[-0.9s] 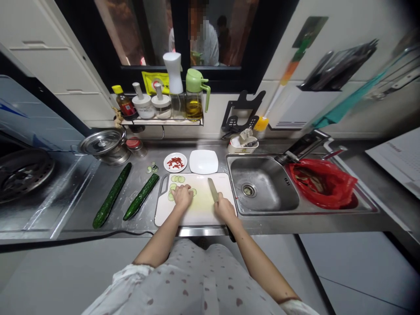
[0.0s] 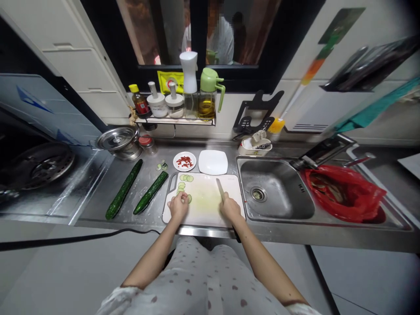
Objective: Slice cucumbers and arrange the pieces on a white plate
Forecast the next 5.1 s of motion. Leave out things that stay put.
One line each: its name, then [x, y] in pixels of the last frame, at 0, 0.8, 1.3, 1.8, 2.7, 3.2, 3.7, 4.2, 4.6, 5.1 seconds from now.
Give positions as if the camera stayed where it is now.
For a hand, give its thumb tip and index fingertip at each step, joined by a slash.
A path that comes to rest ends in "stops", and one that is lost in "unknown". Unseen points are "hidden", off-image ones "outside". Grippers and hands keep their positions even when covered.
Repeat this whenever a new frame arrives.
small kitchen knife: [220, 190] [221, 190] [220, 190] [220, 190] [218, 191] [213, 199] [211, 204] stops
cucumber slice: [188, 199] [179, 200] stops
cucumber slice: [190, 179] [190, 179] [190, 179] [190, 178] [201, 194] stops
left hand: [186, 199]/[187, 197] [175, 199]/[177, 198] [185, 188]/[185, 186] [188, 180]/[188, 177] [196, 193]/[199, 191] stops
right hand: [225, 203]/[224, 198] [225, 203]/[224, 197] [225, 203]/[224, 197] [225, 203]/[224, 197] [225, 204]/[222, 198] [224, 211]/[220, 206] [224, 217]/[218, 212] [223, 217]/[217, 212] [222, 216]/[216, 211] [220, 212]/[214, 207]

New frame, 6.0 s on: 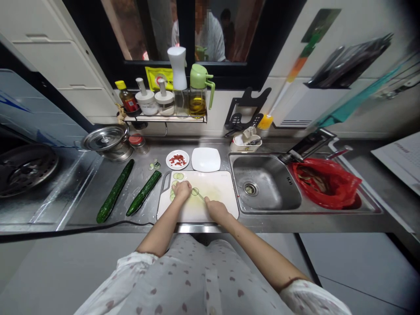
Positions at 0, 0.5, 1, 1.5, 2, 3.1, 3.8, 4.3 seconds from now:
small kitchen knife: [202, 197] [203, 197] [203, 196] [207, 201] [217, 187] stops
cucumber slice: [195, 192] [195, 192] [195, 192] [196, 192] [196, 192] [174, 201] stops
left hand: [191, 188]/[191, 188] [190, 188]/[191, 188] [191, 188]/[191, 189] [190, 188]/[192, 189] [193, 191]/[193, 190] [171, 200]/[171, 201] [170, 200]/[169, 197] [179, 180]/[177, 175]
right hand: [212, 206]/[207, 202] [213, 205]/[208, 202] [212, 203]/[208, 201] [220, 212]/[214, 207] [223, 198]/[222, 194] stops

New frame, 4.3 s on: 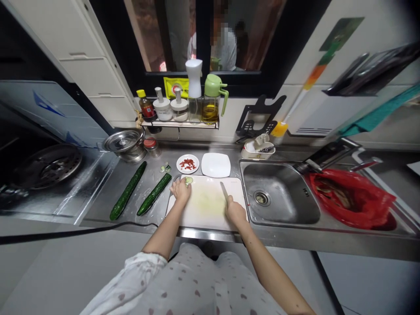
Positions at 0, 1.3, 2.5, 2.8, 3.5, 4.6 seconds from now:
small kitchen knife: [224, 192] [224, 194] [212, 206] stops
cucumber slice: [189, 180] [204, 196] stops
left hand: [188, 184]/[186, 179] [198, 194]/[199, 192] stops
right hand: [230, 205]/[229, 201] [231, 206]/[229, 201] [224, 220]/[219, 214] [223, 220]/[218, 213] [221, 216]/[215, 209] [224, 221]/[218, 213]

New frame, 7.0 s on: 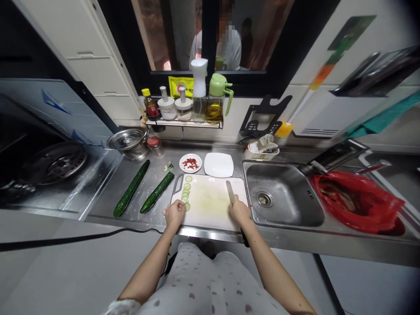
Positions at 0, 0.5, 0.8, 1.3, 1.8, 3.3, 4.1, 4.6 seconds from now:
small kitchen knife: [230, 192] [229, 192] [229, 191] [229, 192] [228, 191] [214, 205] [211, 202] [211, 202]
cucumber slice: [188, 179] [188, 179] [188, 179] [190, 179] [206, 195] stops
left hand: [183, 206]/[184, 206] [186, 192]/[185, 187] [190, 181]/[187, 176] [188, 180]/[190, 177] [203, 192]/[205, 191] [202, 191]/[200, 189] stops
right hand: [234, 205]/[234, 200] [233, 204]/[233, 199] [235, 205]/[233, 200] [235, 205]/[233, 200] [234, 205]/[232, 199] [224, 218]/[218, 211] [220, 212]/[215, 206] [221, 213]/[216, 208]

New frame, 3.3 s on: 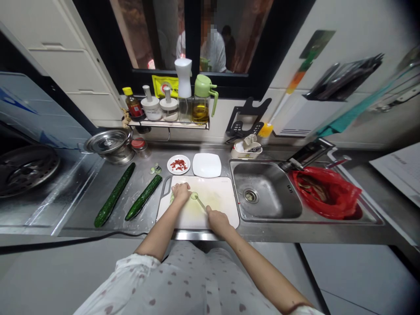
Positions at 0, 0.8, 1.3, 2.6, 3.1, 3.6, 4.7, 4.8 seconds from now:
small kitchen knife: [203, 205] [200, 202] [201, 202] [204, 204] [210, 203] [212, 198] hidden hidden
cucumber slice: [194, 195] [194, 195] [194, 195] [194, 195] [195, 196] [181, 211] hidden hidden
left hand: [191, 191]/[189, 190] [191, 192]/[189, 189] [191, 192]/[189, 190] [190, 192]/[189, 190] [192, 194]/[193, 193] [181, 209]/[179, 210] [169, 211]/[169, 209] [170, 211]/[170, 209]
right hand: [213, 217]/[208, 211] [209, 212]/[204, 206] [210, 213]/[205, 208] [217, 216]/[211, 211] [219, 216]/[217, 211] [218, 211]/[217, 207] [229, 200]/[233, 196] [229, 200]/[234, 197]

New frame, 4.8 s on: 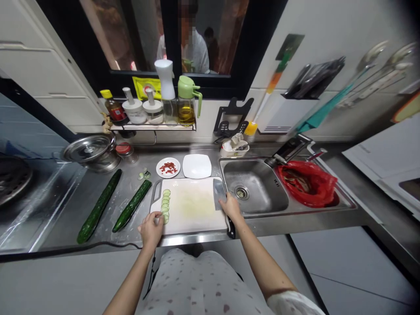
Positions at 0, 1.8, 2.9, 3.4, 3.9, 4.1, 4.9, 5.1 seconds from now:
white square plate: [197, 166] [197, 165] [194, 199] stops
left hand: [161, 216]/[161, 214] [162, 212]/[163, 211] [180, 212]/[176, 208] unknown
right hand: [220, 199]/[225, 195] [208, 169]/[209, 170] [207, 203]/[210, 205] [205, 204]/[208, 206] unknown

